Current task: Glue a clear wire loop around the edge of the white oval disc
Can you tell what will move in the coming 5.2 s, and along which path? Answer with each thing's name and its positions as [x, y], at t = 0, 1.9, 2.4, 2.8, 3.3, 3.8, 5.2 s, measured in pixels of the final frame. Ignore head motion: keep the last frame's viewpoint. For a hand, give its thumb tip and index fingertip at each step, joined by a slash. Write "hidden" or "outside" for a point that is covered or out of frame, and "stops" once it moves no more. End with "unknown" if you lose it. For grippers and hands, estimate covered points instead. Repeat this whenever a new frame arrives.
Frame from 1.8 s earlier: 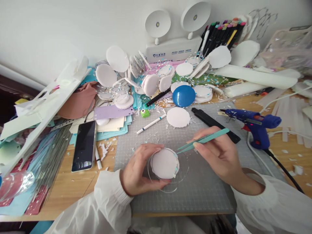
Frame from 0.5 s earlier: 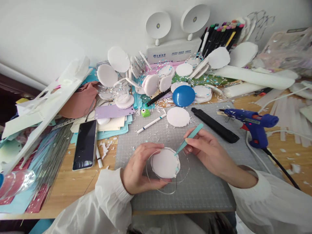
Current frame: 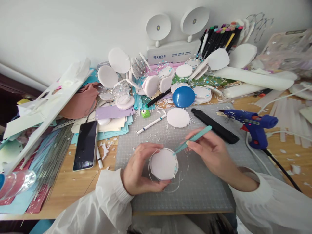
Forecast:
white oval disc: [164, 164] [169, 169] stops
clear wire loop: [168, 169] [175, 171] stops
left hand: [170, 181]/[162, 150] [96, 138]/[74, 132] [83, 137]/[72, 134] unknown
right hand: [187, 143]/[188, 139] [189, 131]/[195, 139] stops

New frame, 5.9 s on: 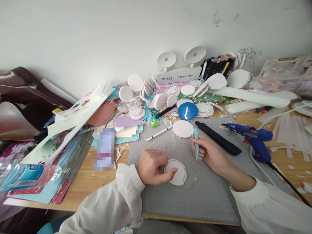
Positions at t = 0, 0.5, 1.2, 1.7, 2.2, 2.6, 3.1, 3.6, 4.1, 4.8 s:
white oval disc: [176, 173] [169, 161] [172, 159] [175, 164] [175, 157] [175, 159] [172, 160] [171, 161] [174, 167] [175, 172]
teal tweezers: [196, 144] [198, 144] [191, 150] [191, 152] [194, 149] [194, 148] [192, 147] [204, 143] [200, 145] [197, 148]
clear wire loop: [179, 174] [173, 165] [172, 162] [169, 164] [178, 159] [182, 163] [178, 160] [176, 161] [172, 166] [173, 171]
left hand: [176, 169]/[160, 171] [168, 152]/[156, 164] [165, 150]/[157, 164] [156, 143]/[150, 157] [165, 167]/[169, 143] [175, 189]/[174, 143] [176, 178]/[174, 145] [173, 177]/[174, 146] [172, 184]/[178, 151] [171, 191]/[181, 156]
right hand: [191, 139]/[199, 148] [192, 139]/[196, 146] [184, 147]/[188, 152] [181, 158]/[189, 156] [183, 154]/[192, 154] [183, 157]/[193, 155] [180, 161]/[192, 159] [192, 152]/[204, 153] [190, 158]/[201, 156] [191, 164]/[200, 159]

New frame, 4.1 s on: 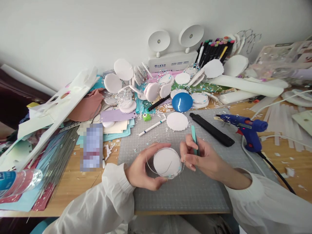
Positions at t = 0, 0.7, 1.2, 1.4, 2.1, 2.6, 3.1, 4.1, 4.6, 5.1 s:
white oval disc: [167, 163] [168, 168] [168, 165] [169, 173] [170, 183] [169, 184] [163, 154] [165, 169] [166, 147] [165, 152]
teal tweezers: [195, 140] [192, 144] [195, 140] [194, 140] [189, 146] [189, 147] [198, 144] [195, 149] [196, 140] [194, 141]
clear wire loop: [165, 162] [166, 168] [168, 160] [167, 166] [169, 178] [168, 177] [169, 154] [167, 167] [168, 148] [166, 151]
left hand: [165, 183]/[172, 147] [164, 191]/[175, 153] [168, 191]/[173, 149] [166, 203]/[177, 157] [167, 216]/[181, 172] [161, 219]/[180, 171] [158, 175]/[165, 139] [159, 171]/[176, 156] [168, 175]/[153, 128] [171, 169]/[160, 135]
right hand: [184, 156]/[195, 151] [185, 162]/[194, 155] [188, 154]/[196, 151] [184, 156]/[196, 152] [181, 167]/[192, 158] [181, 166]/[193, 158] [187, 154]/[199, 151] [183, 168]/[197, 161] [182, 154]/[197, 151] [181, 154]/[195, 153]

